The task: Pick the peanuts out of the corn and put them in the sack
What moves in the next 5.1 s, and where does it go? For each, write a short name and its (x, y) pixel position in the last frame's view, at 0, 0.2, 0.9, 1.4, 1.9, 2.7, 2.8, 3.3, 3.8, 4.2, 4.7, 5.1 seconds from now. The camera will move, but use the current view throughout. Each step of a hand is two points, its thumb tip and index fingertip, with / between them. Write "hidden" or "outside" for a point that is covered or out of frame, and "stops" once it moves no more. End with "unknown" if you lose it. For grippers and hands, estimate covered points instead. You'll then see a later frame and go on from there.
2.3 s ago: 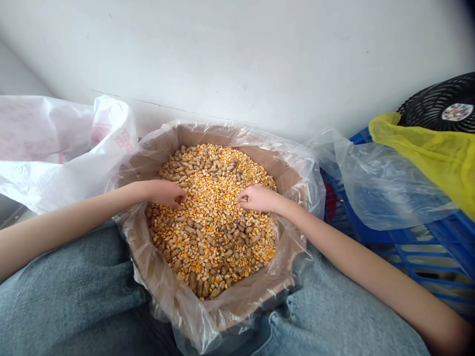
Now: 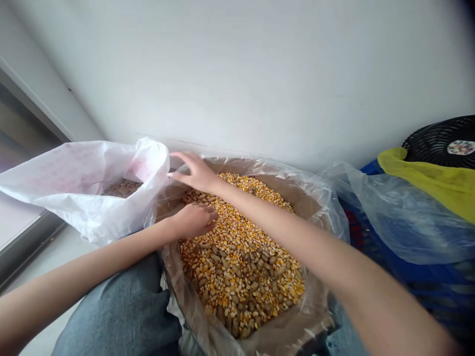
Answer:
handful of peanuts: hidden hidden hidden hidden (228, 221) (228, 230) (228, 231) (227, 237) (227, 216) (226, 220) (222, 229) hidden
handful of peanuts: hidden hidden hidden hidden (272, 229) (266, 234) (265, 234) (262, 237) (263, 234) (263, 237) hidden hidden
left hand: (216, 226)/(216, 223) (219, 217)/(217, 216) (229, 243)/(229, 237) (218, 252)/(223, 253) (231, 218)/(236, 217) (227, 252)/(230, 252) (226, 255)/(229, 255) (235, 251)/(238, 250) (230, 203)/(226, 212) (234, 208)/(235, 207) (239, 223)/(238, 231) (218, 267)/(221, 260)
right hand: (170, 179)/(168, 161) (242, 201)/(239, 201) (256, 252)/(250, 246) (258, 248)/(252, 247) (263, 220)/(265, 232) (250, 261)/(241, 254) (251, 260)/(240, 255) (252, 233)/(246, 235) (252, 223)/(256, 232) (250, 229)/(252, 237) (243, 249)/(239, 244) (238, 251)/(236, 246)

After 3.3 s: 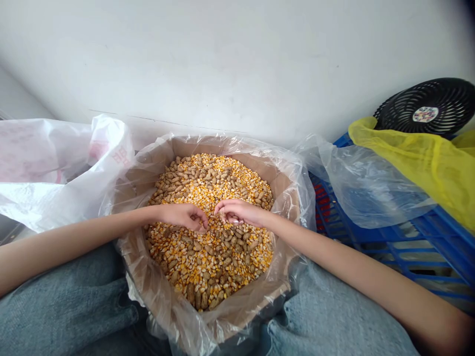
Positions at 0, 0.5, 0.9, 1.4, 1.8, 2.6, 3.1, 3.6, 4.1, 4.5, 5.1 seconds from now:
handful of peanuts: (195, 219) (193, 197) (191, 201) (187, 211) hidden hidden (196, 209) (186, 213) (184, 217) (183, 196) (186, 199)
handful of peanuts: (231, 216) (232, 212) (231, 216) hidden hidden (223, 220) (224, 213) (212, 238) (209, 243) (222, 208) (228, 215)
left hand: (202, 231)/(206, 231) (197, 184)/(192, 193) (201, 188)/(201, 187) (206, 203)/(205, 212) (188, 248)/(192, 241) (208, 245)/(202, 241) (207, 202)/(207, 204) (192, 219)/(185, 218) (185, 222)/(182, 223) (194, 188)/(192, 197) (199, 192)/(206, 198)
right hand: (222, 212)/(216, 215) (221, 203)/(226, 211) (218, 209)/(222, 217) (213, 228)/(211, 224) (209, 231)/(209, 226) (215, 212)/(217, 219) (217, 203)/(223, 214) (210, 252)/(211, 242) (207, 253)/(206, 247) (220, 204)/(218, 206) (213, 208)/(218, 216)

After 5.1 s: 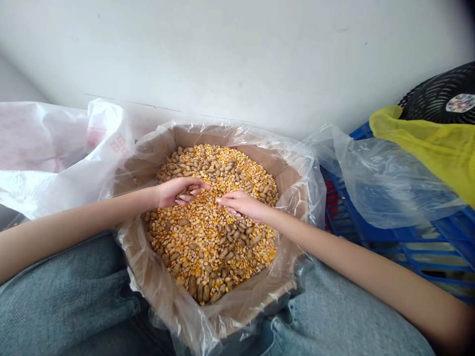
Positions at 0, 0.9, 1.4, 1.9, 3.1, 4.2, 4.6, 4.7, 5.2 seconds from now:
handful of peanuts: (189, 192) (185, 186) (183, 182) (186, 189) (202, 236) hidden hidden hidden hidden
left hand: (202, 185)/(209, 191) (199, 219)/(190, 224) (195, 172)/(182, 184) (201, 176)/(202, 184) (204, 250)/(205, 251) (217, 210)/(213, 223) (221, 232)/(225, 227) (220, 231)/(223, 228) (222, 228)/(217, 226)
right hand: (217, 201)/(222, 210) (223, 216)/(221, 216) (222, 218)/(220, 218) (223, 218)/(220, 218) (221, 224)/(220, 221) (225, 216)/(234, 222) (238, 239)/(238, 233) (238, 239)/(239, 233) (235, 234)/(235, 230)

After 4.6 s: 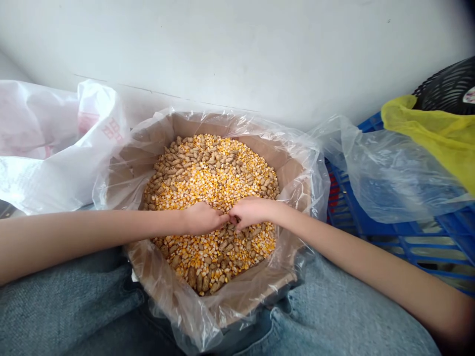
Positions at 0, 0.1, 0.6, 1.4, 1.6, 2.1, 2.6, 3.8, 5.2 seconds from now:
left hand: (221, 224)/(225, 219) (220, 223)/(223, 221) (222, 221)/(217, 218) (213, 172)/(209, 179) (212, 167)/(205, 178) (212, 175)/(211, 176) (214, 176)/(210, 173) (201, 165)/(192, 174) (60, 82)/(61, 90)
right hand: (239, 231)/(238, 226) (239, 232)/(239, 225) (235, 226)/(235, 222) (240, 182)/(234, 193) (230, 183)/(239, 196) (227, 188)/(223, 182) (227, 188)/(222, 185) (226, 190)/(220, 184) (237, 181)/(243, 181)

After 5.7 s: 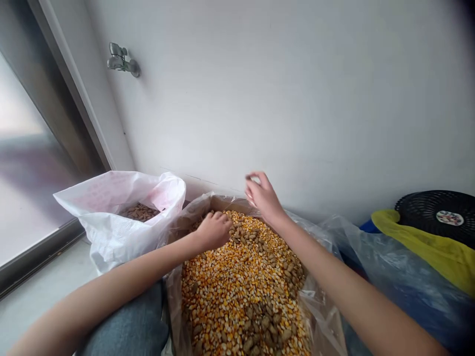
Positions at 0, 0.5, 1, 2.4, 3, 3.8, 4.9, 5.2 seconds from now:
left hand: (230, 234)/(232, 227) (215, 232)/(215, 229) (215, 219)/(212, 211) (240, 253)/(240, 250) (228, 229)/(231, 230) (223, 245)/(229, 247) (230, 241)/(225, 246) (226, 254)/(222, 252)
right hand: (244, 182)/(245, 178) (206, 206)/(206, 194) (254, 226)/(251, 221) (247, 260)/(248, 257) (269, 244)/(264, 241) (252, 263)/(252, 260) (252, 253)/(260, 268) (245, 261)/(244, 255)

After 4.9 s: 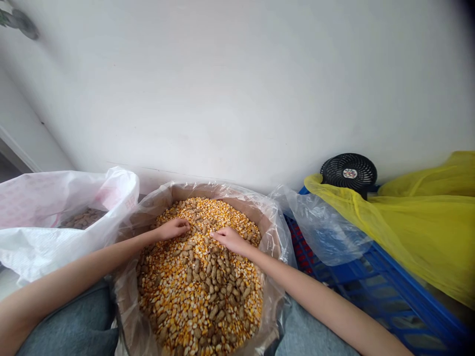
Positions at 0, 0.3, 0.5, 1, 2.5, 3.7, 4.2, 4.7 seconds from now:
handful of peanuts: hidden hidden hidden hidden (186, 238) (177, 224) (187, 238) (186, 245)
handful of peanuts: hidden hidden hidden (216, 239) (218, 240) (227, 239) (221, 241) (218, 246)
left hand: (191, 228)/(188, 233) (189, 241)/(187, 239) (190, 240)/(185, 241) (192, 224)/(184, 234) (191, 244)/(192, 242) (184, 212)/(185, 223) (194, 243)/(195, 242) (191, 251)/(191, 247)
right hand: (211, 234)/(221, 245) (206, 243)/(207, 237) (206, 244)/(207, 237) (211, 244)/(212, 241) (211, 246)/(213, 247) (216, 227)/(220, 236) (212, 252)/(225, 253) (214, 261)/(218, 255)

